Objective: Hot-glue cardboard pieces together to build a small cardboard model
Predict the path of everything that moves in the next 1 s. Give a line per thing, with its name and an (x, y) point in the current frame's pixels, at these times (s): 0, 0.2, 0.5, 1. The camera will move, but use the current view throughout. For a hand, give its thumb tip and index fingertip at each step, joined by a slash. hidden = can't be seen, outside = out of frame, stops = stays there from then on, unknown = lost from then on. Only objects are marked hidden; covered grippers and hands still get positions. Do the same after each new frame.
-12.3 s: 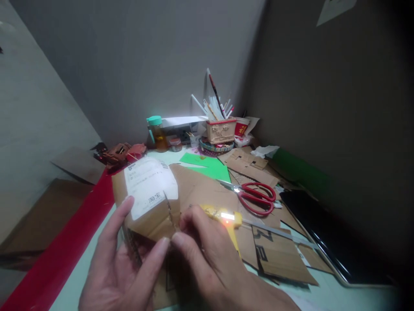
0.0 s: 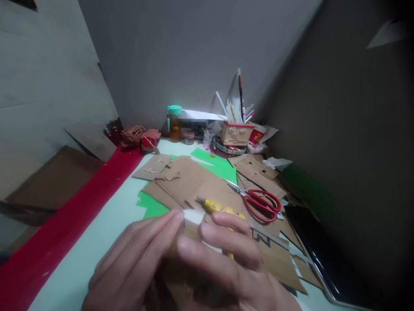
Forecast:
cardboard model with white label: (184, 266) (170, 258) (169, 258) (171, 266)
left hand: (170, 261)/(180, 224) (161, 265)/(175, 217) (155, 260)/(169, 224) (157, 278)/(176, 228)

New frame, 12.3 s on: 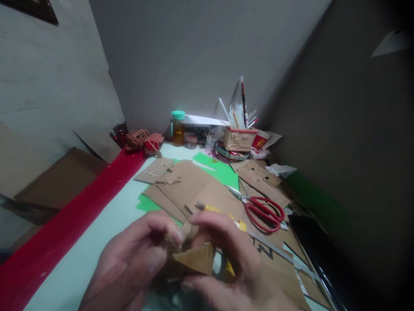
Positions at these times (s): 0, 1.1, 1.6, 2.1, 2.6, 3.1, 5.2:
cardboard model with white label: (190, 259) (199, 239) (197, 240) (196, 245) (194, 245) (195, 250) (204, 243)
right hand: (181, 289)/(190, 223) (213, 240)/(217, 186) (213, 239)/(213, 187) (214, 232)/(212, 187) (214, 235)/(211, 187) (214, 235)/(212, 188) (201, 248)/(207, 238)

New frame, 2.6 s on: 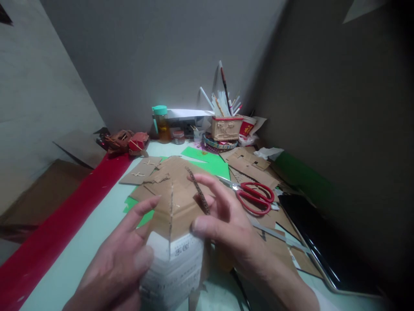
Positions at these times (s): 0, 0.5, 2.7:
cardboard model with white label: (175, 242) (175, 247) (185, 238)
left hand: (160, 232)/(154, 196) (164, 242)/(153, 195) (177, 232)/(155, 246)
right hand: (191, 228)/(192, 178) (191, 228)/(191, 178) (182, 243)/(189, 232)

